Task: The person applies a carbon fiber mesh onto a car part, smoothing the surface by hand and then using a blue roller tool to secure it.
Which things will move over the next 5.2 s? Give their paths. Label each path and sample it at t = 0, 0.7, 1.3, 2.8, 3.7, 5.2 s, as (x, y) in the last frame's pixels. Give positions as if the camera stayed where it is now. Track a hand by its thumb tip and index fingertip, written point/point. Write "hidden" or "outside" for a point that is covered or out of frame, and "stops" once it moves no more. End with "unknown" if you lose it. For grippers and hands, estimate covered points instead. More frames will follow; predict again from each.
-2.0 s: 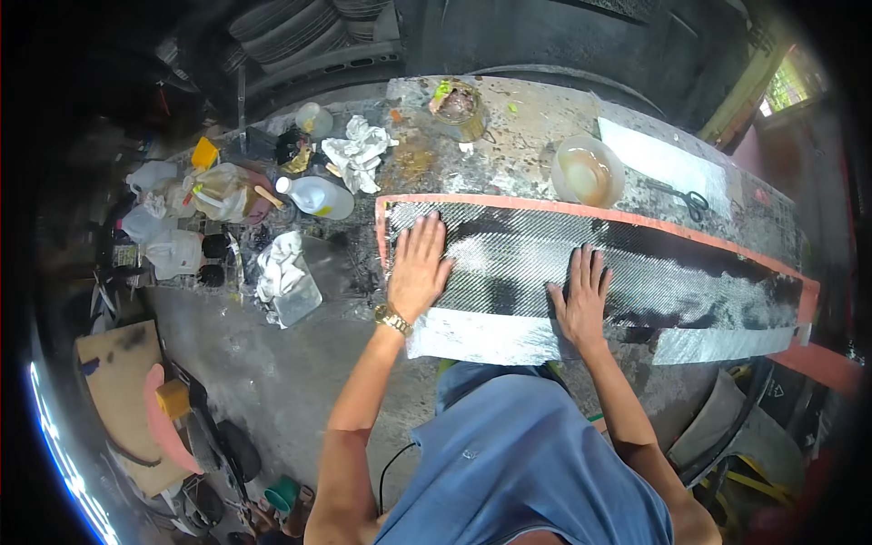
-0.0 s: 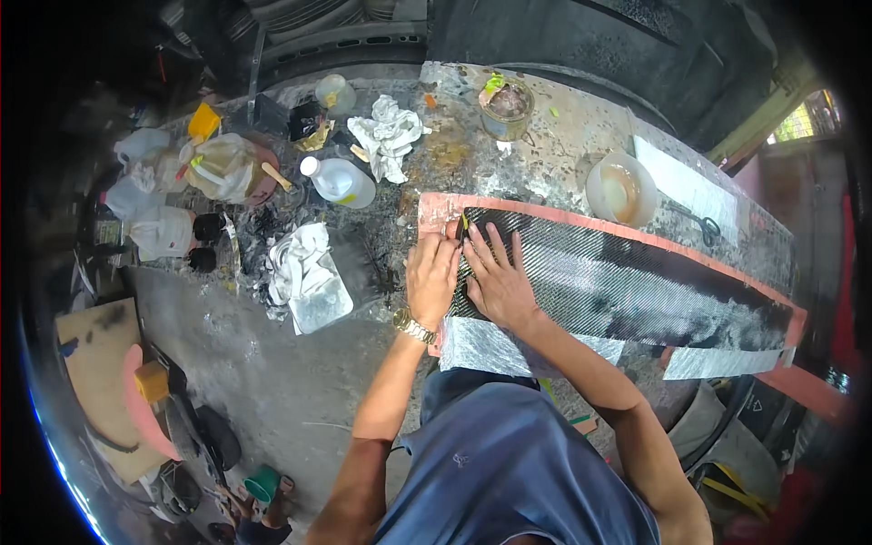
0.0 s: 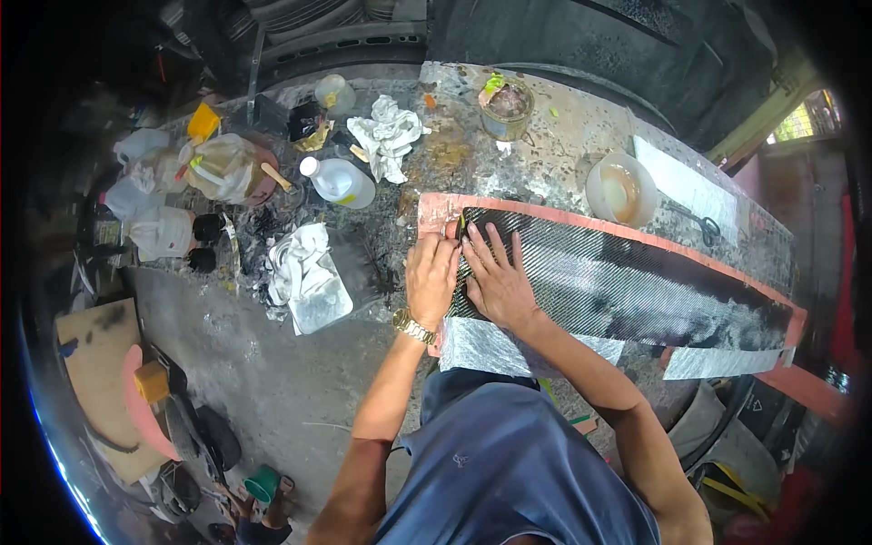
woven carbon fiber mesh sheet: (537, 283) (544, 284) (558, 287) (537, 282) stops
left hand: (454, 252)/(451, 246) (489, 222)/(496, 195) (507, 236)/(510, 222) (449, 228)/(447, 222) (442, 259)/(430, 268) (441, 260)/(427, 251)

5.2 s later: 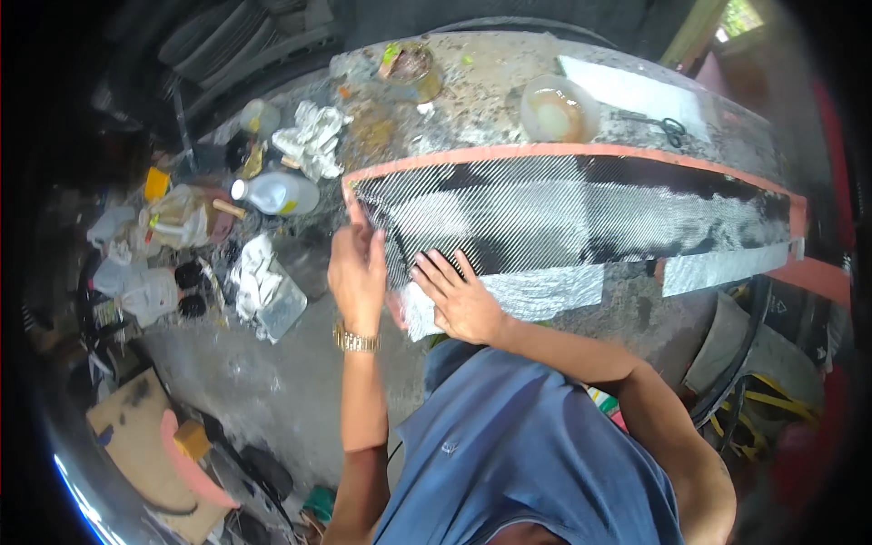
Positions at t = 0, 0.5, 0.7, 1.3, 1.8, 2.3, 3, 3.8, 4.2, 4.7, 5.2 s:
woven carbon fiber mesh sheet: (490, 226) (490, 225) (481, 227) (511, 217) (544, 214) (529, 220) (506, 220) (511, 221) (497, 221) (495, 227) (489, 223)
left hand: (376, 234)/(363, 231) (551, 253)/(544, 211) (515, 250)/(498, 209) (470, 235)/(437, 203) (526, 170)/(526, 142) (506, 169)/(505, 158) (466, 178)/(470, 169) (440, 189)/(441, 173) (438, 192)/(438, 181) (439, 191)/(436, 184) (413, 194)/(411, 187)
right hand: (439, 312)/(421, 270) (606, 262)/(616, 228) (581, 353)/(574, 333) (631, 340)/(619, 337) (641, 205)/(673, 204) (616, 190)/(651, 187) (523, 190)/(573, 179) (593, 172)/(591, 147) (588, 176)/(591, 150) (538, 196)/(583, 184) (458, 212)/(500, 182)

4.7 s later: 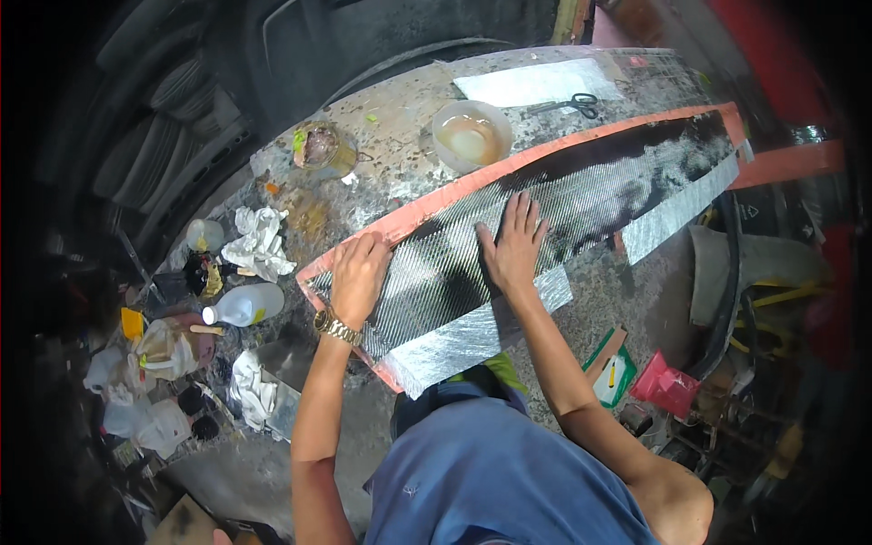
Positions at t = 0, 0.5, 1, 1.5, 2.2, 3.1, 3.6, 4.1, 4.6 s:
left hand: (387, 256)/(383, 251) (365, 268)/(361, 262) (350, 276)/(348, 268) (337, 284)/(337, 274) (326, 289)/(320, 284) (336, 298)/(336, 317) (332, 298)/(338, 324) (351, 310)/(350, 330) (316, 287)/(318, 305)
right hand: (480, 225)/(518, 196) (412, 268)/(441, 227) (387, 296)/(388, 258) (372, 313)/(353, 281) (370, 321)/(348, 288) (370, 326)/(348, 292) (382, 339)/(360, 307) (383, 341)/(362, 310) (373, 320)/(351, 283)

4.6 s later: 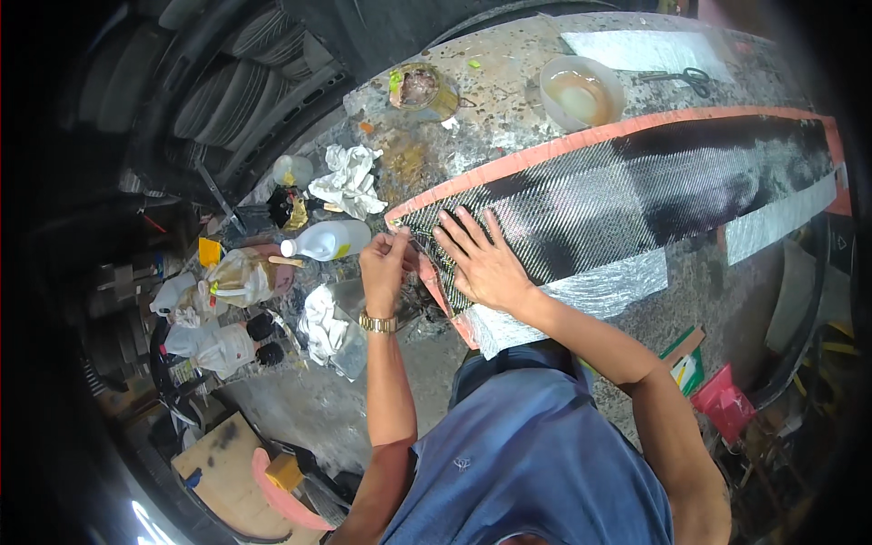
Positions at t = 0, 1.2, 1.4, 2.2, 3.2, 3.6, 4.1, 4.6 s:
woven carbon fiber mesh sheet: (548, 229) (547, 228) (547, 228) (544, 226) (529, 235) (539, 227) (540, 240) (542, 242)
left hand: (404, 230)/(404, 249) (409, 207)/(403, 197) (409, 207)/(401, 198) (393, 208)/(380, 197) (574, 250)/(547, 209) (567, 223)/(519, 202) (545, 211)/(488, 208) (509, 212)/(458, 217)

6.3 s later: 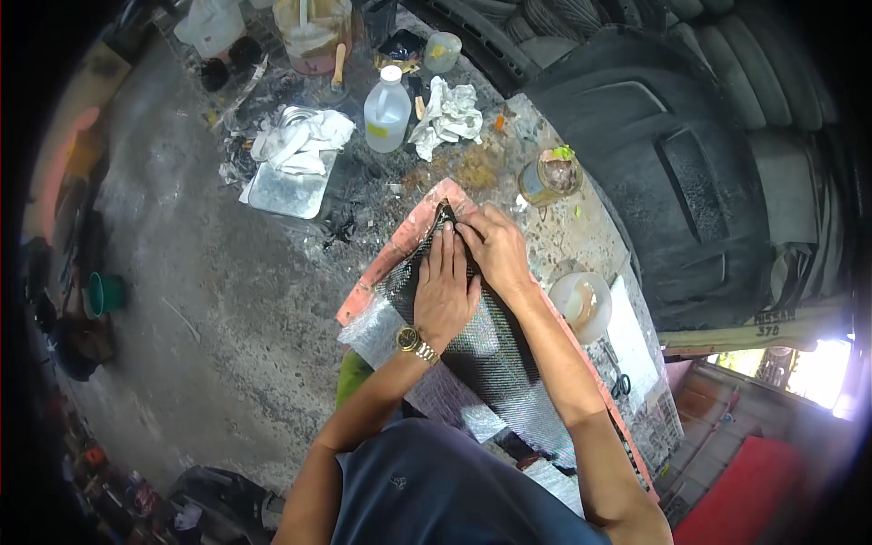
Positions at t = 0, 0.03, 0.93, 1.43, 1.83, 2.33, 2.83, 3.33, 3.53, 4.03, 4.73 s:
left hand: (477, 277)/(454, 235) (477, 277)/(455, 235) (481, 280)/(459, 238) (488, 296)/(474, 254) (494, 302)/(479, 259) (489, 293)/(463, 250) (478, 278)/(455, 235) (473, 276)/(454, 236) (476, 275)/(456, 236) (468, 286)/(470, 254) (493, 279)/(505, 276)
right hand: (463, 230)/(464, 221) (463, 230)/(464, 221) (476, 253)/(475, 238) (497, 276)/(495, 262) (509, 278)/(504, 265) (509, 282)/(505, 266) (473, 235)/(465, 221) (470, 239)/(461, 224) (489, 232)/(473, 215) (522, 311)/(517, 295) (494, 300)/(484, 290)

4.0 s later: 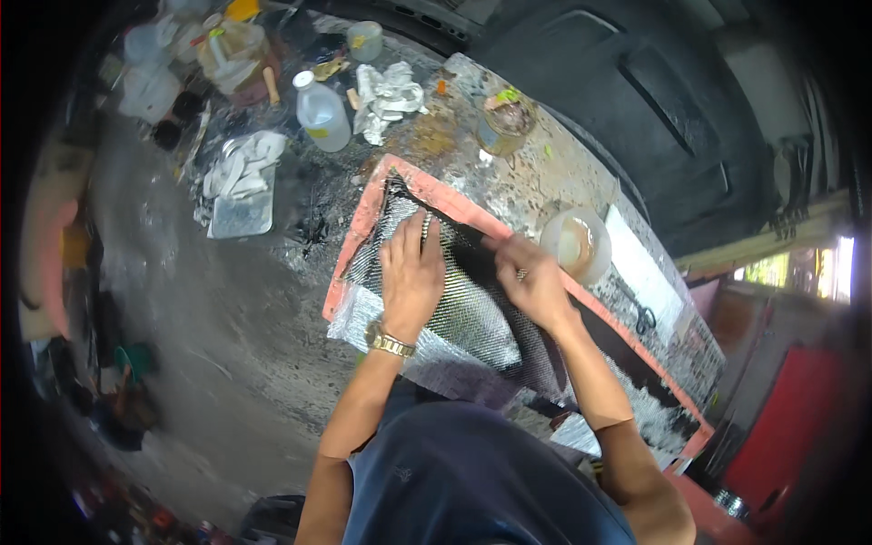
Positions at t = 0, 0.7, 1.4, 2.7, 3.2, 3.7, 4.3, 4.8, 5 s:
woven carbon fiber mesh sheet: (456, 300) (474, 303) (492, 305) (501, 319) (485, 309) (461, 291) (456, 300) (466, 294) (471, 292)
left hand: (439, 252)/(431, 220) (463, 238)/(476, 232) (495, 258)/(502, 250) (511, 272)/(525, 266) (430, 348)/(445, 309) (414, 350)/(418, 303) (334, 279)/(333, 254) (409, 346)/(416, 302) (399, 343)/(402, 298)
right hand: (499, 263)/(490, 248) (470, 259)/(459, 252) (489, 270)/(485, 269) (519, 287)/(508, 282) (425, 366)/(451, 325) (480, 375)/(512, 348) (438, 323)/(457, 287) unknown

